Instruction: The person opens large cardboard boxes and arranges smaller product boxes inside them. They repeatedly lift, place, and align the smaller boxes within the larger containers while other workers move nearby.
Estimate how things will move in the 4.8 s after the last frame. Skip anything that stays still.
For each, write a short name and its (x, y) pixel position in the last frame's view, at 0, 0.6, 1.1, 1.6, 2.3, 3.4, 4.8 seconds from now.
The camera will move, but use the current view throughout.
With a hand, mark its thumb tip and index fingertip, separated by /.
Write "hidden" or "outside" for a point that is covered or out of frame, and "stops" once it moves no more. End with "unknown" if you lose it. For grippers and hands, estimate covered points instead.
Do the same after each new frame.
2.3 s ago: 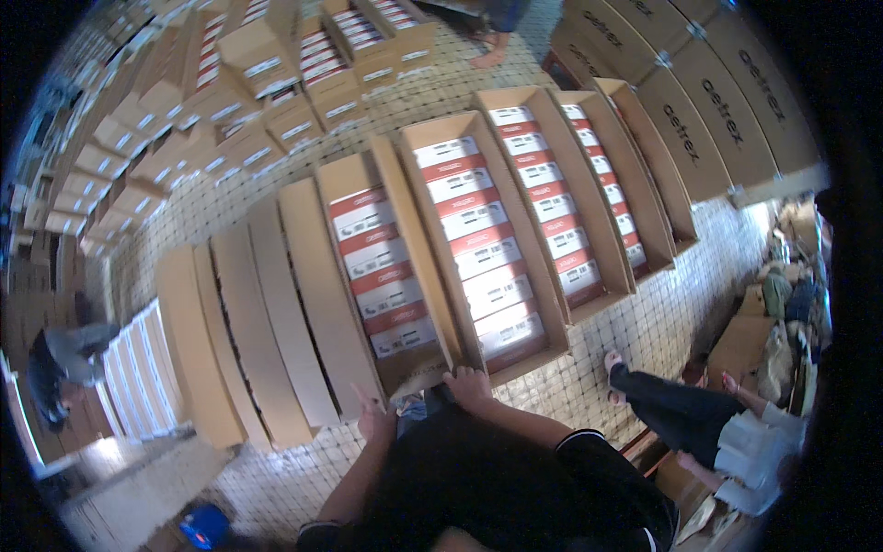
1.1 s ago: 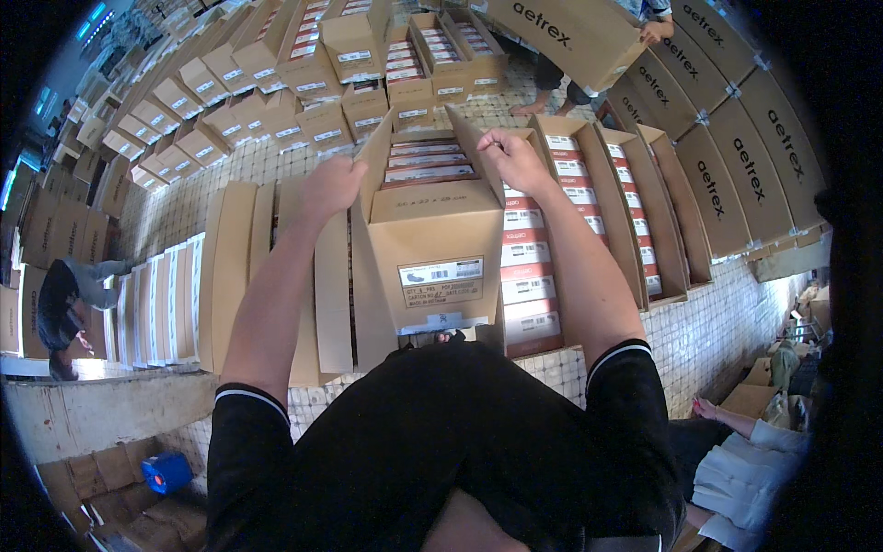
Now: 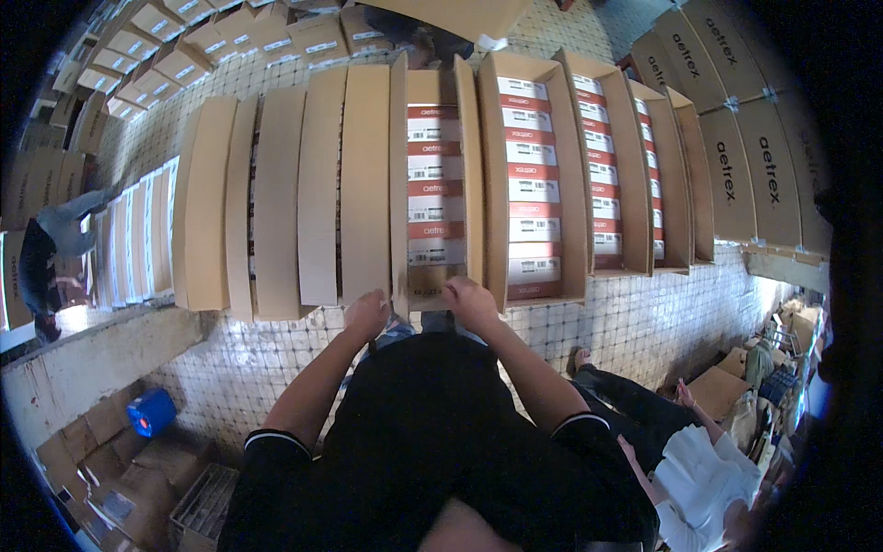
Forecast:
long cardboard carton of shoe boxes: (436, 186) (437, 196) (435, 198) (438, 198) (437, 200) (440, 208) (436, 189)
left hand: (386, 306)/(381, 299) (403, 309)/(396, 289) (402, 318)/(392, 289) (400, 318)/(392, 294) (402, 313)/(392, 302) (381, 365)/(373, 365) (290, 386)/(284, 382)
right hand: (447, 292)/(451, 289) (440, 328)/(446, 314) (482, 263)/(493, 233) (488, 264)/(498, 242) (485, 220)/(495, 206) (484, 56)/(469, 67) (476, 410)/(474, 415)

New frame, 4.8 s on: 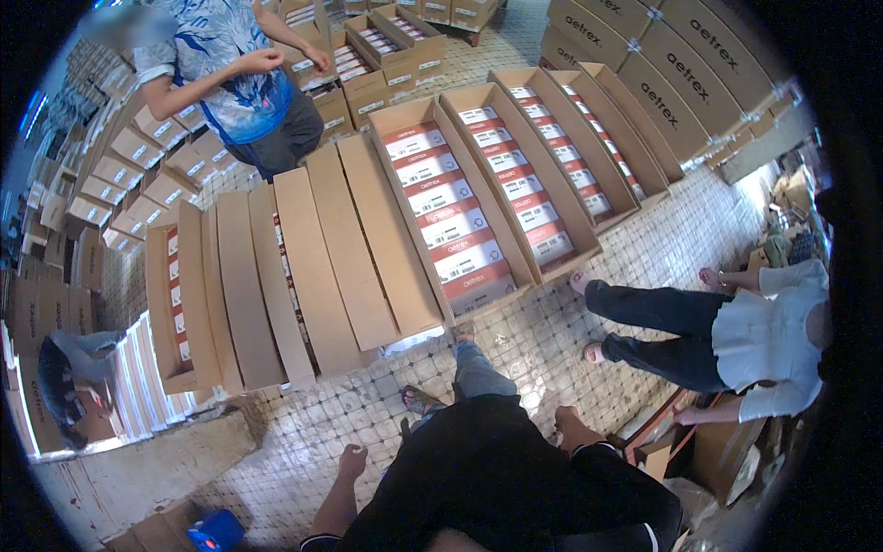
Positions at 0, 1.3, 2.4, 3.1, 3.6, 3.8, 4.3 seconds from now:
left hand: (366, 449)/(358, 449) (373, 420)/(364, 419) (381, 424)/(372, 422) stops
right hand: (554, 407)/(554, 413) (495, 370)/(504, 370) (478, 327)/(487, 293) (478, 334)/(489, 298) (478, 332)/(489, 298) (479, 332)/(490, 298) (476, 351)/(494, 314)

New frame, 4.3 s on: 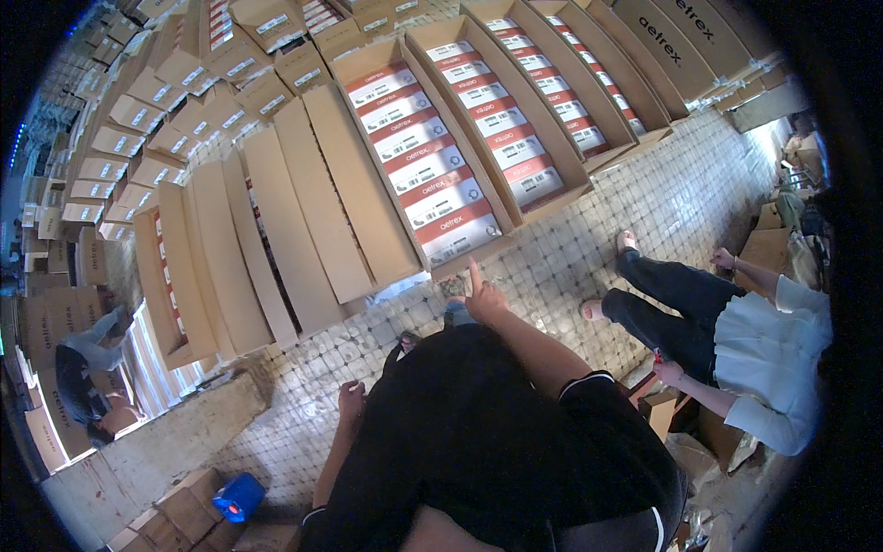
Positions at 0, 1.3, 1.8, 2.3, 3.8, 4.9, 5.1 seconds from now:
left hand: (364, 383)/(357, 381) (370, 391)/(364, 389) (380, 314)/(381, 313) (345, 295)/(349, 299) (359, 313)/(351, 316) (348, 322)/(346, 337) (349, 321)/(338, 309)
right hand: (456, 298)/(474, 258) (443, 309)/(451, 275) (411, 318)/(411, 306) (383, 298)/(376, 287) (422, 284)/(422, 275) (376, 292)/(374, 270) (375, 296)/(376, 276)

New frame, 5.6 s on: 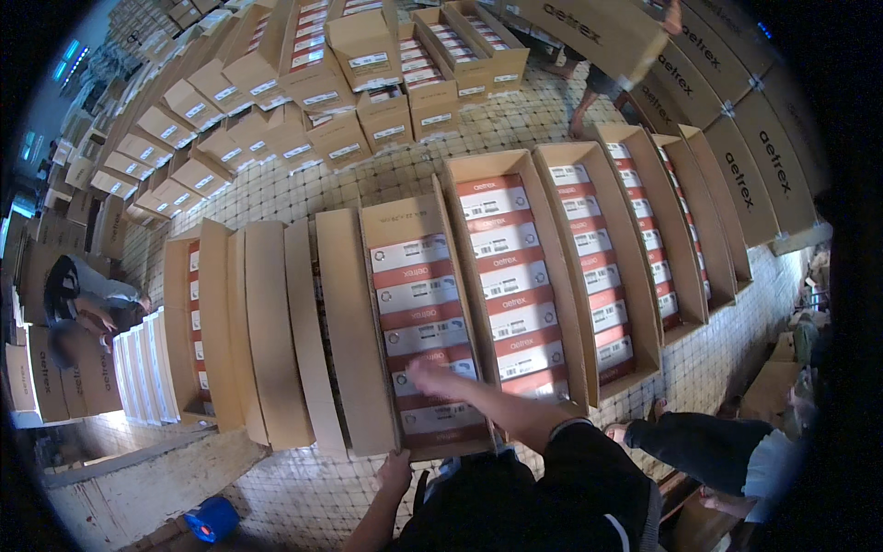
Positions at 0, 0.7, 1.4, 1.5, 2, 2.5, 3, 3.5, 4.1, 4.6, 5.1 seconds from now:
long cardboard carton of shoe boxes: (421, 324) (421, 316) (419, 321) (427, 320) (426, 324) (423, 330) (422, 331) (419, 311) (418, 339) (426, 345) (426, 343)
left hand: (405, 462)/(407, 458) (408, 465)/(409, 458) (407, 446)/(406, 443) (407, 443)/(406, 442) (406, 445)/(408, 443) (410, 451)/(405, 449) (388, 438)/(375, 431) (350, 363)/(336, 355) (387, 440)/(373, 432) (410, 466)/(400, 464) (408, 465)/(393, 463)
right hand: (412, 369)/(415, 375) (430, 72)/(393, 70) (487, 448)/(492, 441) (515, 437)/(520, 428) (523, 507)/(527, 505) (481, 453)/(489, 436) (481, 427)/(498, 403) (466, 350)/(497, 304) (483, 429)/(503, 402) (485, 434)/(501, 408) (490, 431)/(502, 413)

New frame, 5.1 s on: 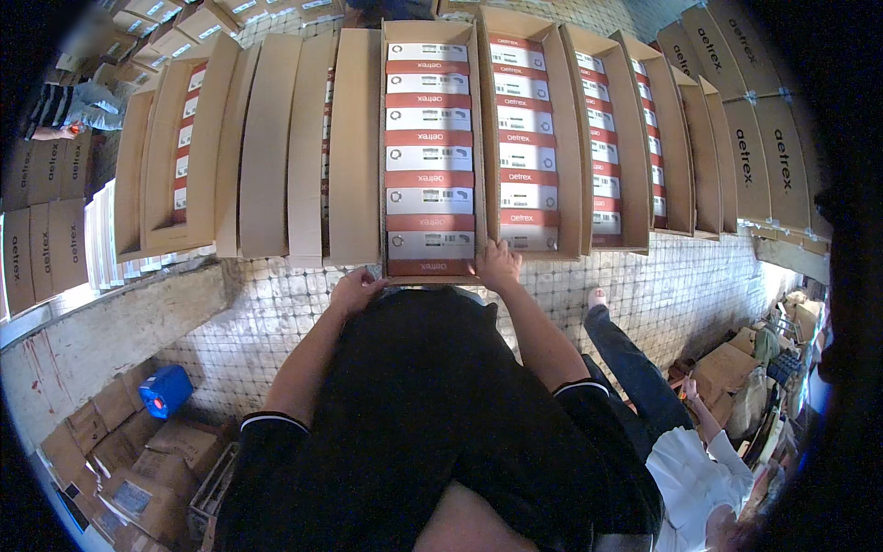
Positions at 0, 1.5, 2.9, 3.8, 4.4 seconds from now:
left hand: (386, 283)/(369, 284) (388, 280)/(371, 285) (390, 281)/(374, 281) (390, 280)/(378, 262) (399, 282)/(389, 261)

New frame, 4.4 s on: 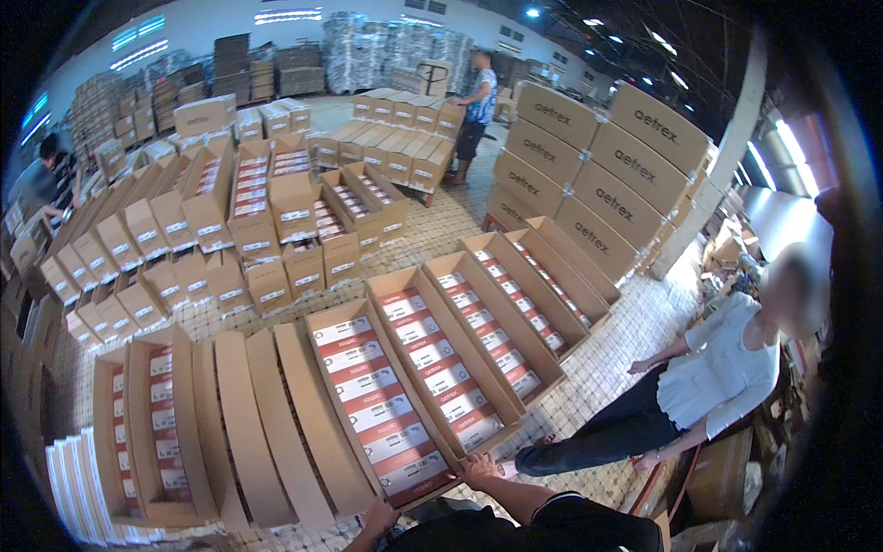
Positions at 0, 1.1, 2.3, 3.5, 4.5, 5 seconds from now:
left hand: (402, 511)/(385, 500) (400, 505)/(386, 506) (353, 444)/(342, 447) (351, 449)/(340, 455) (355, 442)/(346, 446) (346, 438)/(342, 444)
right hand: (454, 472)/(462, 462) (446, 454)/(442, 429) (430, 424)/(433, 413) (431, 425)/(434, 414) (428, 423)/(432, 411) (425, 418)/(432, 404)

